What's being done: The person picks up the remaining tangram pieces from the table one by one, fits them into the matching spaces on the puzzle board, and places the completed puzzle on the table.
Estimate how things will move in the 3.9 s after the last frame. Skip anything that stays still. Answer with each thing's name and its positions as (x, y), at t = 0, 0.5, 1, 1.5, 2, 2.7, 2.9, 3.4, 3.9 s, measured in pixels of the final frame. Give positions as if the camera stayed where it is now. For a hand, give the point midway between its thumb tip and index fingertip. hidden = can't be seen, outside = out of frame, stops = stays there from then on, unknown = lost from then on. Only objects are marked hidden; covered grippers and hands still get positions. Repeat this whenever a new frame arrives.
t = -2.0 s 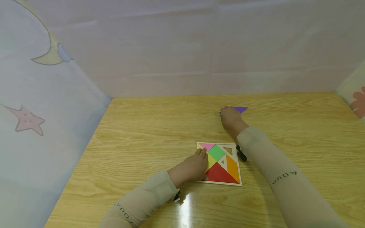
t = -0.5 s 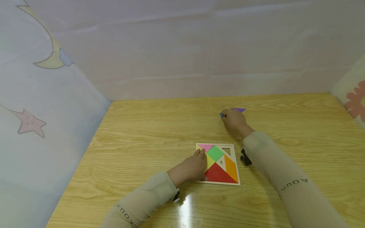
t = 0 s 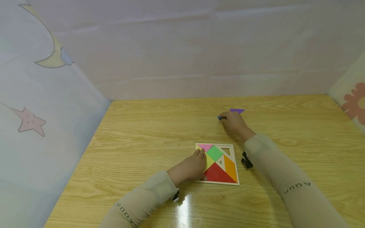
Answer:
small blue triangle tangram piece: (220, 118) (219, 121) (219, 122) (218, 126) (218, 130) (218, 135) (218, 136) (217, 137) hidden
right hand: (225, 118) (224, 120) (224, 123) (223, 125) (224, 128) (223, 133) stops

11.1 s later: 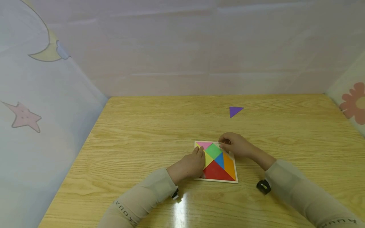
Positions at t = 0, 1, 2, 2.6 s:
right hand: (224, 145) (231, 134) (238, 128) unknown

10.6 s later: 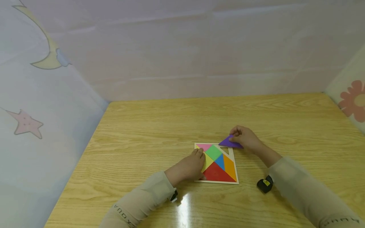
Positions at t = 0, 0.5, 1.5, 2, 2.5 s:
purple triangle tangram piece: (230, 142) (227, 145) (226, 149) (226, 150) hidden
right hand: (234, 138) (232, 140) (231, 145) (231, 147) unknown

